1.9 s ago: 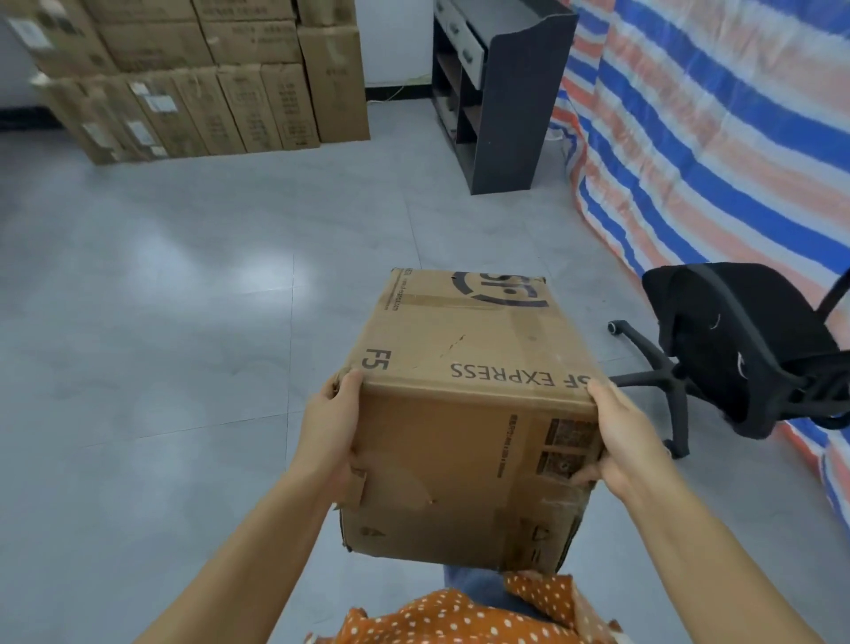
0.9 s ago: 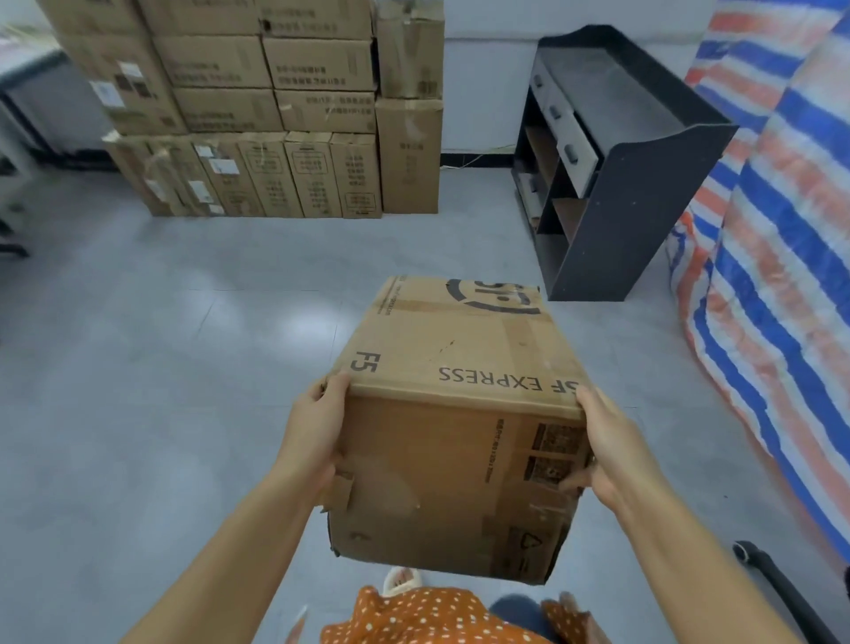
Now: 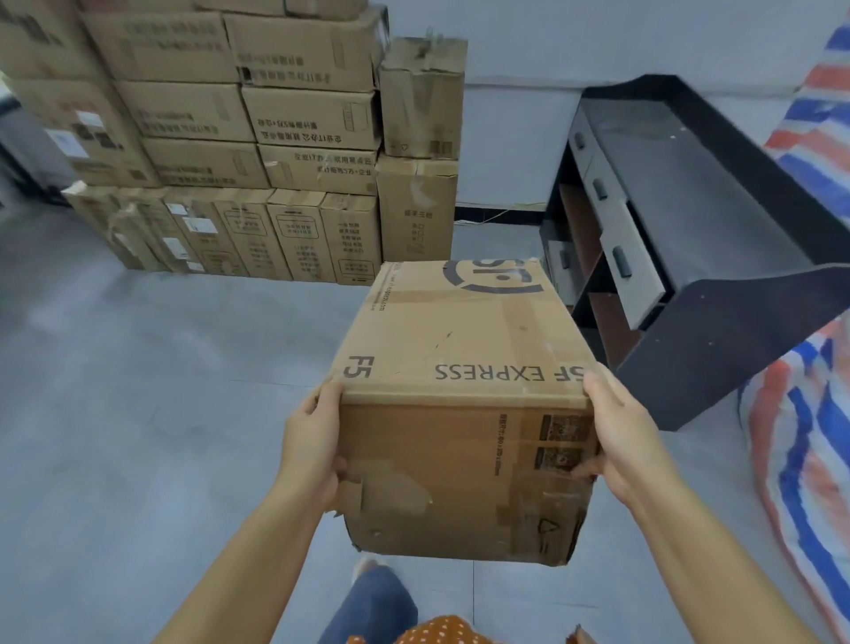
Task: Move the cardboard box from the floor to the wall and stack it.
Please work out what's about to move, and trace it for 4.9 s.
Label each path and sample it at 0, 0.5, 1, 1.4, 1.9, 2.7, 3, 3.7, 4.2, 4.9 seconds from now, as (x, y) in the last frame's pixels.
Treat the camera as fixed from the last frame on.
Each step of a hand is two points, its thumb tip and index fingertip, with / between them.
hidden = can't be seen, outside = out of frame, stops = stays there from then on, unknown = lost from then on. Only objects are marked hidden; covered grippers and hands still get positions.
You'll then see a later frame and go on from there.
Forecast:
SF Express cardboard box: (465, 405) (444, 187) outside outside outside outside outside outside outside hidden
left hand: (337, 377)/(360, 386) (360, 166)/(377, 166) outside outside outside outside outside (392, 100)/(397, 96) (413, 101)/(421, 101) (368, 156)/(368, 158)
right hand: (592, 372)/(563, 362) (535, 160)/(514, 153) outside outside outside outside outside (466, 109)/(467, 109) (447, 146)/(453, 143) (270, 206)/(277, 205)

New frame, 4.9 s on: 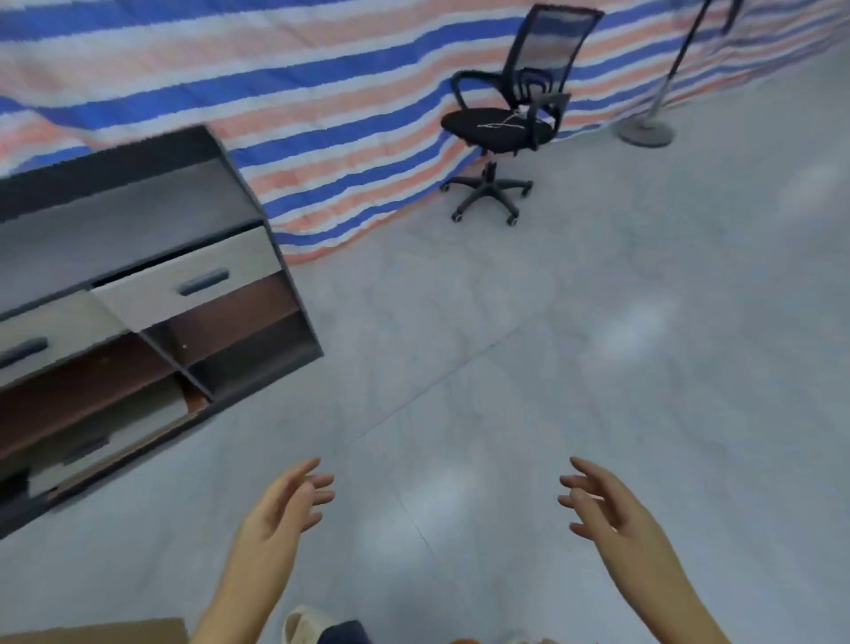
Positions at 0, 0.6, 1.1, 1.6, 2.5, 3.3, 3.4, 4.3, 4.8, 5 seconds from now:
left hand: (307, 487)/(326, 467) (780, 456)/(809, 473) outside outside outside outside outside outside outside outside
right hand: (572, 492)/(566, 462) outside outside outside outside outside outside outside outside outside

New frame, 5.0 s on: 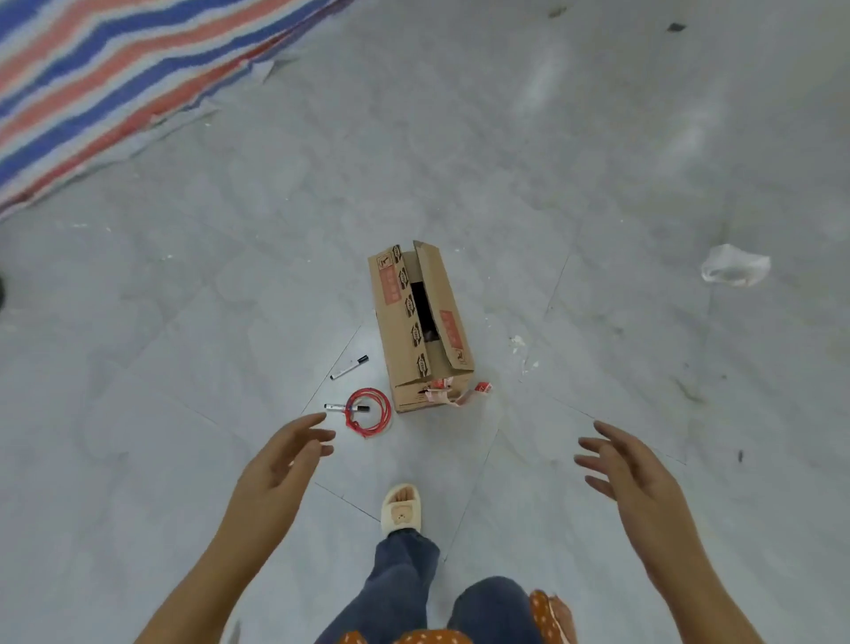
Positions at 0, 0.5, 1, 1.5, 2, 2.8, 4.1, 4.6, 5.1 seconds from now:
narrow cardboard box with red labels and loose tape: (421, 325) (421, 325) (422, 330) (395, 270) (241, 311) hidden hidden hidden hidden
left hand: (310, 443)/(329, 420) (396, 347)/(393, 348) (411, 365)/(401, 365) (380, 298)/(373, 302) (278, 393)/(270, 399) unknown
right hand: (605, 447)/(593, 427) (479, 333)/(478, 327) (452, 357)/(451, 350) (451, 279)/(447, 275) (373, 281)/(350, 266) unknown

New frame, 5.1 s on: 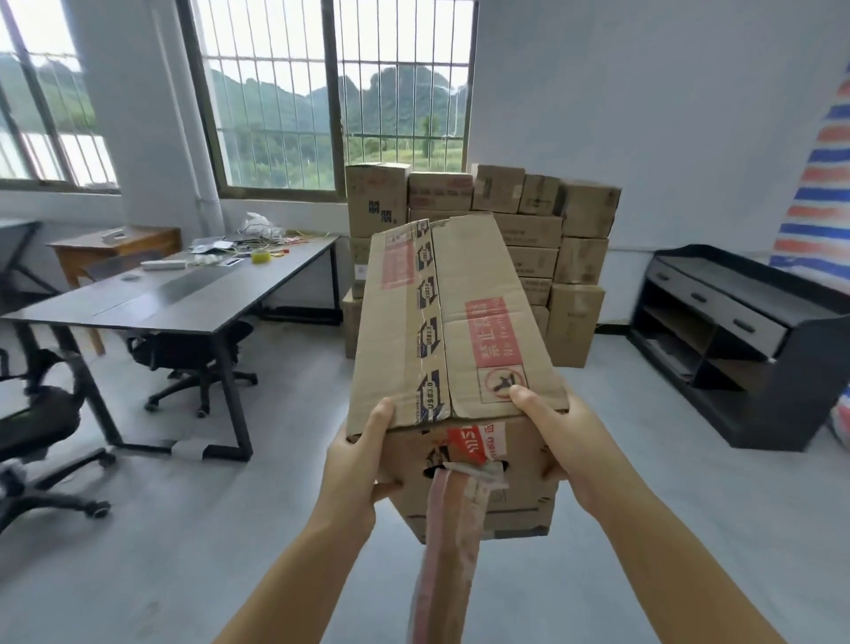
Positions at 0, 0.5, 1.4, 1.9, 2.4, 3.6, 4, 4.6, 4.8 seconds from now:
narrow cardboard box with red labels and loose tape: (449, 372) (454, 286) (431, 176) (439, 143) (453, 142) (459, 163) (451, 164) stops
left hand: (389, 402)/(390, 402) (407, 274)/(407, 280) (404, 178)/(400, 186) (411, 161)/(412, 165) (417, 155)/(422, 156) (432, 156)/(422, 149) (423, 156)/(417, 152) (418, 155)/(410, 151) (416, 155)/(410, 147)
right hand: (512, 385)/(518, 368) (471, 257)/(485, 249) (437, 168)/(451, 160) (434, 149)/(439, 140) (428, 132)/(436, 119) (473, 160)/(486, 154) (469, 165)/(474, 154) (465, 165)/(467, 155) (463, 165)/(466, 158)

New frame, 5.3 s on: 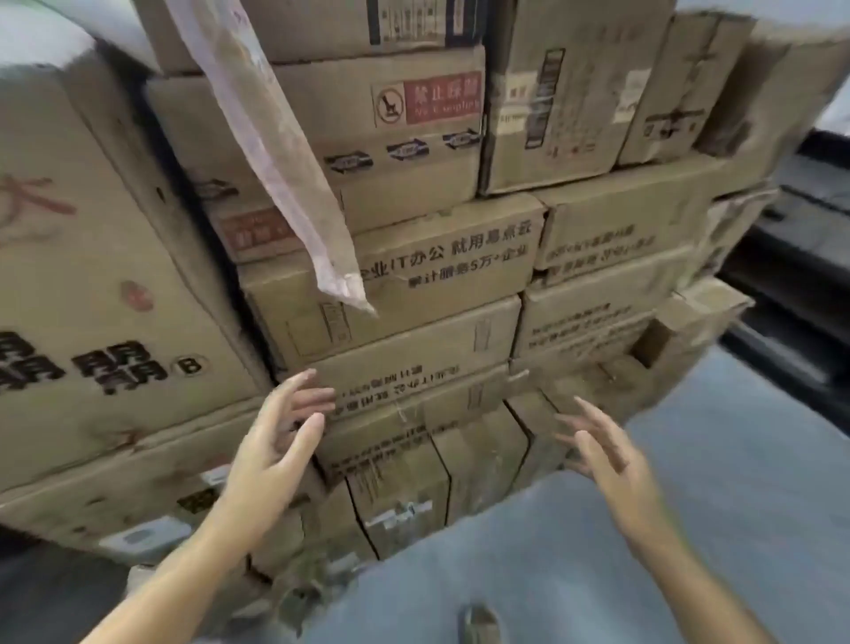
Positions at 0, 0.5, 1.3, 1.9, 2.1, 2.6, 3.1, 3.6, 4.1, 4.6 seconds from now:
left hand: (321, 413)/(323, 369) outside unknown
right hand: (578, 435)/(569, 397) outside unknown

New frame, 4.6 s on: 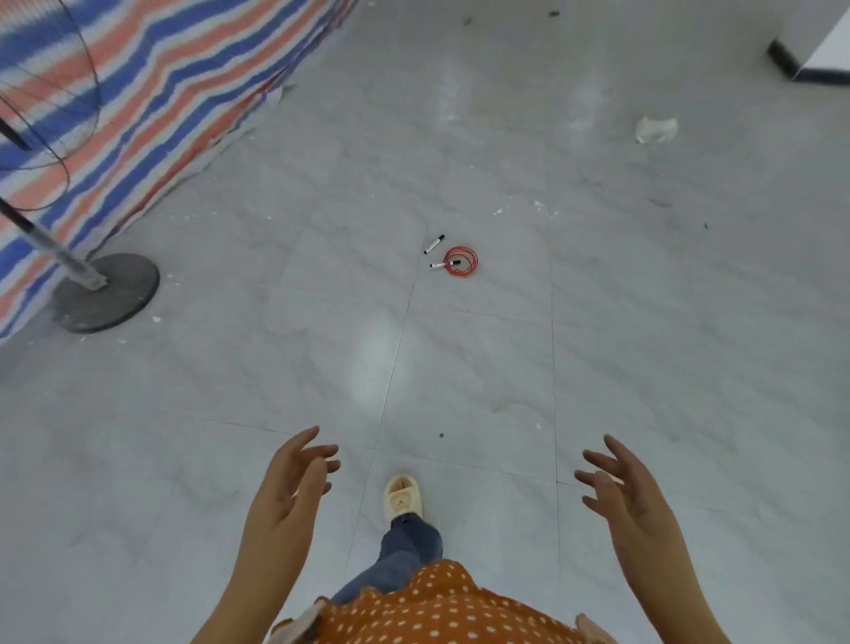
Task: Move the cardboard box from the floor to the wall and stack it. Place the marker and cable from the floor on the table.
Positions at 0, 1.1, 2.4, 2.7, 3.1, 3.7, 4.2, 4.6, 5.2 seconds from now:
white marker with black cap: (445, 264) (445, 264) (448, 256) (438, 225) (441, 236) (428, 191) (377, 77) (368, 50) (414, 105)
white marker with black cap: (434, 244) (434, 244) (434, 244) (434, 244) (438, 234) (431, 193) (385, 78) (379, 52) (427, 104)
coiled red cable: (461, 260) (461, 260) (466, 262) (484, 250) (484, 246) (480, 206) (467, 104) (471, 67) (473, 69)
left hand: (319, 460)/(325, 429) (410, 118)/(410, 109) (438, 253)/(439, 253) (433, 231)/(427, 231) (434, 239)/(429, 241) (425, 196)/(423, 201) (377, 84)/(378, 89) (376, 61)/(380, 70) (432, 107)/(445, 118)
right hand: (597, 472)/(601, 435) (519, 110)/(522, 103) (474, 269)/(473, 264) (481, 258)/(482, 255) (476, 250)/(480, 252) (475, 206)/(477, 208) (461, 97)/(463, 105) (470, 61)/(468, 62) (486, 60)/(482, 62)

